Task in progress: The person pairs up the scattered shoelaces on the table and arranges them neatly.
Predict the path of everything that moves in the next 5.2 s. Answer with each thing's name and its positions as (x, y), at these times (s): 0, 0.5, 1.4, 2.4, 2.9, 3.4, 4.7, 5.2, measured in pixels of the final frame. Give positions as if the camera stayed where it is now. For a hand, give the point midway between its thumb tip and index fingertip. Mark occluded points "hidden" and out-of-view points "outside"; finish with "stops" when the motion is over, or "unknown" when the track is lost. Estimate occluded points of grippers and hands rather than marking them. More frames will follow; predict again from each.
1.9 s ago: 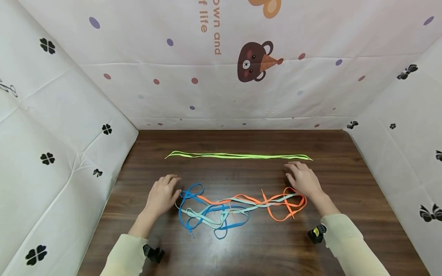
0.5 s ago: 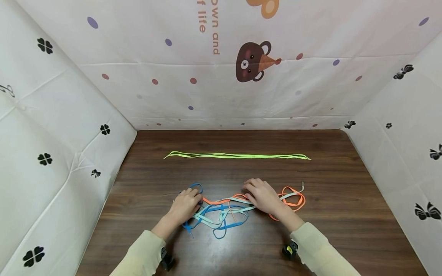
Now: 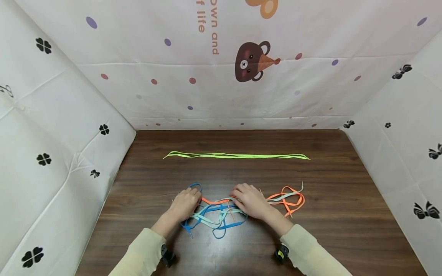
blue shoelace: (195, 188) (181, 216) (172, 202) (173, 195) (179, 191) (193, 183) (228, 165) (232, 165)
left hand: (199, 204) (193, 193) (161, 178) (143, 180) (131, 183) (128, 181) (155, 164) (160, 161)
right hand: (232, 200) (221, 208) (193, 229) (204, 201) (227, 186) (255, 173) (301, 161) (305, 163)

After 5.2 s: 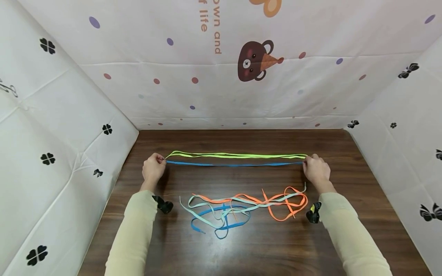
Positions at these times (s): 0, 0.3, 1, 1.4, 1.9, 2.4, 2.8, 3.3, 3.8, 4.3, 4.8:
blue shoelace: (233, 217) (233, 217) (233, 217) (233, 217) (233, 217) (233, 217) (233, 217) (233, 217) (231, 218) (226, 219) (216, 214)
left hand: (163, 161) (164, 163) (165, 164) (166, 165) (165, 167) (166, 170) (173, 180) (183, 203) (192, 225) (190, 227) (191, 220)
right hand: (308, 164) (309, 165) (313, 167) (312, 170) (311, 170) (307, 170) (298, 175) (280, 183) (257, 194) (232, 205) (217, 212)

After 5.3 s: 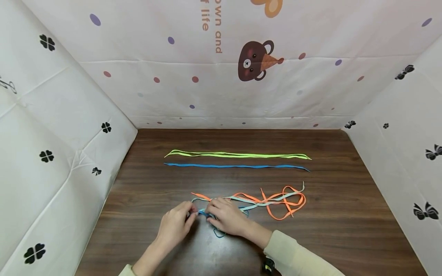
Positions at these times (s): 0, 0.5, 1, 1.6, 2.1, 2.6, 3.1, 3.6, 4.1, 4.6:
blue shoelace: (204, 214) (208, 211) (215, 207) (224, 203) (225, 200) (222, 197) (219, 190) (225, 184) (229, 177) (232, 171)
left hand: (195, 215) (186, 212) (177, 207) (163, 203) (152, 202) (147, 196) (142, 190) (148, 185) (152, 179) (155, 172)
right hand: (207, 219) (214, 216) (222, 211) (237, 209) (257, 204) (272, 202) (287, 195) (299, 187) (309, 178) (310, 170)

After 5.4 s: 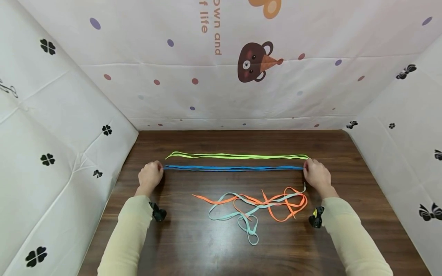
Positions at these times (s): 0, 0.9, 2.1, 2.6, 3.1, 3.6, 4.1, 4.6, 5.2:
orange shoelace: (256, 201) (256, 201) (256, 201) (256, 201) (235, 198) (221, 203) (221, 202) (222, 202) (226, 200)
left hand: (160, 170) (163, 172) (186, 181) (202, 199) (200, 202) (203, 203) (198, 195) (185, 194) (165, 194)
right hand: (310, 169) (311, 172) (297, 173) (268, 180) (242, 193) (228, 204) (229, 207) (236, 210) (254, 209)

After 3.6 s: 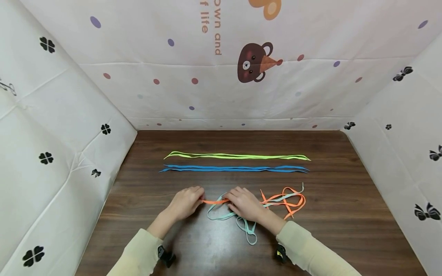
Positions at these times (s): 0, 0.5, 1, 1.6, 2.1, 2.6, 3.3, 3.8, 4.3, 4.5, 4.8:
orange shoelace: (220, 202) (220, 201) (221, 201) (225, 200) (221, 198) (218, 196) (222, 190) (228, 186) (232, 182) stops
left hand: (203, 203) (197, 194) (184, 194) (164, 194) (150, 192) (140, 191) (141, 191) (147, 188) (152, 183) stops
right hand: (226, 203) (228, 207) (235, 209) (253, 208) (266, 206) (278, 205) (299, 194) (310, 188) (314, 181) stops

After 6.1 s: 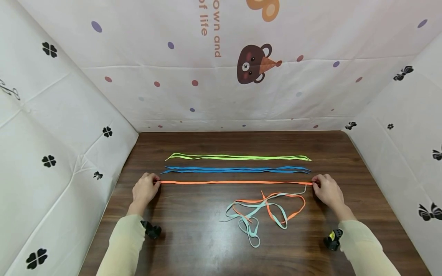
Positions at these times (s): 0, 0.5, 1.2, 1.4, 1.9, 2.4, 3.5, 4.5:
orange shoelace: (283, 194) (283, 194) (283, 194) (283, 194) (276, 196) (274, 197) (256, 205) (273, 202)
left hand: (158, 183) (164, 184) (207, 192) (220, 195) (248, 212) (253, 222) (243, 208) (232, 201)
right hand: (318, 184) (319, 182) (304, 184) (298, 186) (284, 188) (280, 190) (259, 201) (242, 213)

